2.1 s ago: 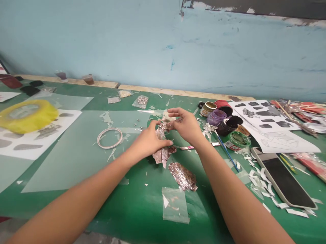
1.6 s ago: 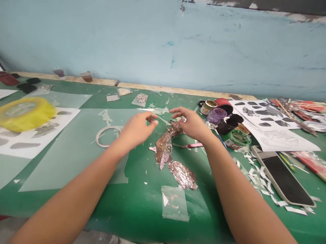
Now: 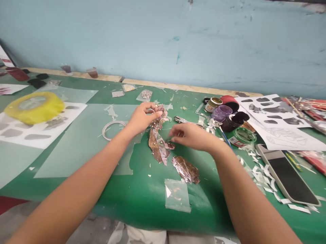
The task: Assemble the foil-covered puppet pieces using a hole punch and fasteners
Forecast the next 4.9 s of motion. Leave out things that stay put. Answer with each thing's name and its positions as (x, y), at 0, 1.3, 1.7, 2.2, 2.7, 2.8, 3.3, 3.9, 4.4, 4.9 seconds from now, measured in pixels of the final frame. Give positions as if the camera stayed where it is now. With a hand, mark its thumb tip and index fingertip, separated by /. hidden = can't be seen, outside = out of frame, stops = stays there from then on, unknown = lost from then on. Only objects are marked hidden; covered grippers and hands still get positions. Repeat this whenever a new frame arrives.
foil-covered puppet body: (157, 136) (175, 118) (177, 120) (162, 141) (154, 137) (154, 136) (153, 137) (154, 141) (154, 146) (154, 152)
narrow foil puppet arm piece: (170, 146) hidden hidden hidden (168, 145) (167, 143) (171, 142) (181, 124) (166, 133) (164, 138)
left hand: (162, 113)/(156, 114) (176, 129)/(174, 116) (162, 122)/(167, 110) (166, 125)/(160, 123) (157, 124)/(155, 123) (156, 121)/(155, 122) (162, 118)/(154, 123) (160, 119)/(158, 125) (159, 117)/(162, 125) (125, 109)/(128, 109)
right hand: (174, 139)/(171, 137) (173, 112)/(177, 118) (176, 114)/(180, 121) (160, 133)/(164, 137) (172, 143)/(168, 140) (169, 148)/(164, 142) (177, 145)/(175, 143) (178, 123)/(173, 113) (165, 127)/(166, 123) (161, 131)/(161, 131)

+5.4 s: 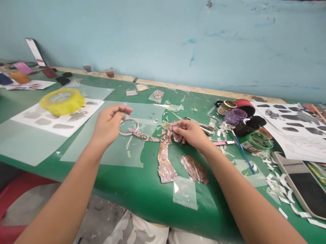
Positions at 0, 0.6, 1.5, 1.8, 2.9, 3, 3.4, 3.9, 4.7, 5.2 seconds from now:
narrow foil puppet arm piece: (176, 134) (177, 132) (182, 122) (181, 122) (180, 122) (179, 122) (190, 110) (184, 120) (163, 132) (186, 117)
left hand: (125, 114)/(133, 112) (171, 128)/(171, 125) (176, 123)/(173, 125) (176, 123)/(173, 126) (175, 123)/(172, 127) (175, 123)/(172, 127) (176, 123)/(174, 125) (169, 118)/(171, 113) (122, 138)/(126, 134) (173, 120)/(172, 118)
right hand: (172, 128)/(172, 128) (174, 125)/(175, 124) (181, 118)/(184, 116) (180, 119)/(183, 117) (181, 120)/(182, 117) (181, 119)/(183, 117) (194, 110)/(195, 113) (187, 122)/(182, 118) (169, 134)/(162, 129) (192, 111)/(194, 115)

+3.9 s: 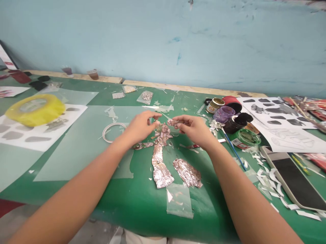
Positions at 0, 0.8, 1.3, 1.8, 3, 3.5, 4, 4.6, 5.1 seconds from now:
narrow foil puppet arm piece: (174, 123) (153, 138) (176, 121) (174, 123) (172, 126) (174, 126) (164, 135) (170, 128) (174, 122)
left hand: (158, 122)/(160, 117) (107, 149)/(113, 144) (163, 124)/(162, 121) (168, 135)/(167, 132) (167, 129)/(167, 135) (167, 131)/(167, 136) (162, 134)/(159, 137) (165, 131)/(166, 135) (166, 129)/(166, 134)
right hand: (177, 126)/(172, 121) (159, 139)/(152, 134) (181, 114)/(183, 118) (176, 117)/(177, 115) (174, 122)/(176, 124) (177, 114)/(176, 111) unknown

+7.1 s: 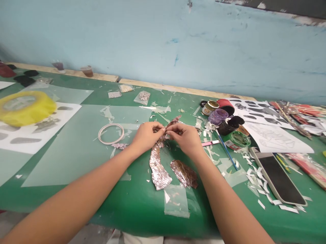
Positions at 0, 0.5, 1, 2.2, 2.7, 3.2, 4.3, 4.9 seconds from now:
foil-covered puppet body: (156, 153) (156, 152) (156, 150) (160, 144) (160, 144) (162, 148) stops
narrow foil puppet arm piece: (173, 122) (173, 121) (180, 125) (179, 141) (179, 141) (178, 134) (175, 138) (174, 141)
left hand: (165, 130)/(165, 133) (165, 129)/(165, 133) (168, 130)/(168, 126) (168, 133)/(167, 135) stops
right hand: (167, 132)/(166, 131) (164, 129)/(174, 121) (170, 127)/(171, 129) (170, 135)/(168, 132) (171, 134)/(169, 132) (173, 134)/(166, 131) (170, 132)/(169, 130) (171, 136)/(176, 137)

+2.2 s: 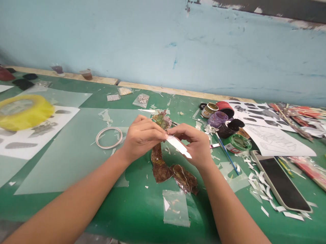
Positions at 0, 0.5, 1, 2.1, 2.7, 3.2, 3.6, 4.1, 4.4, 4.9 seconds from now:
foil-covered puppet body: (158, 149) (159, 149) (161, 153) (162, 152) (163, 152) (164, 152) (165, 153) (168, 154) (168, 153) (166, 140)
narrow foil puppet arm piece: (178, 146) (178, 146) (177, 139) (174, 143) (173, 146) (175, 139) (170, 126) (167, 124) (169, 127) (187, 120)
left hand: (167, 137)/(166, 140) (167, 137)/(166, 139) (167, 134)/(165, 138) (167, 134)/(164, 138) (168, 135)/(165, 140) (167, 135)/(166, 135) (168, 133)/(164, 131) (169, 133)/(161, 134) (169, 134)/(162, 133) (156, 127)/(152, 124)
right hand: (169, 139)/(167, 136) (170, 138)/(167, 137) (173, 139)/(165, 135) (169, 137)/(168, 135) (170, 141)/(176, 141) (172, 136)/(169, 139) (169, 134)/(169, 136) (168, 131)/(169, 135) (168, 132)/(169, 134) (180, 123)/(183, 126)

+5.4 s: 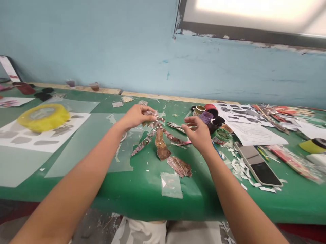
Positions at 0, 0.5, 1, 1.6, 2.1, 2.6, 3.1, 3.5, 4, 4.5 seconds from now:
foil-covered puppet body: (159, 134) (174, 111) (160, 133) (163, 132) (160, 147) stops
narrow foil puppet arm piece: (175, 139) (172, 131) (170, 138) (172, 141) (170, 152) (172, 148) (178, 147) stops
oval copper foil piece: (179, 167) (179, 167) (179, 167) (179, 167) (179, 167) (179, 167) (179, 167) (180, 165) (182, 165) (191, 160)
left hand: (159, 119)/(157, 115) (176, 100)/(171, 95) (157, 134)/(152, 134) (149, 129)/(145, 133) (152, 145)/(151, 147) (161, 142)/(160, 135) (153, 151)/(158, 152) (160, 156)/(160, 155) (158, 149)/(157, 152) (155, 147)/(154, 152)
right hand: (180, 125)/(184, 122) (179, 102)/(181, 106) (161, 139)/(164, 139) (170, 133)/(174, 140) (169, 146)/(167, 143) (174, 141)/(170, 142) (187, 145)/(180, 143) (183, 168)/(188, 167) (182, 170)/(184, 162) (188, 163)/(190, 162)

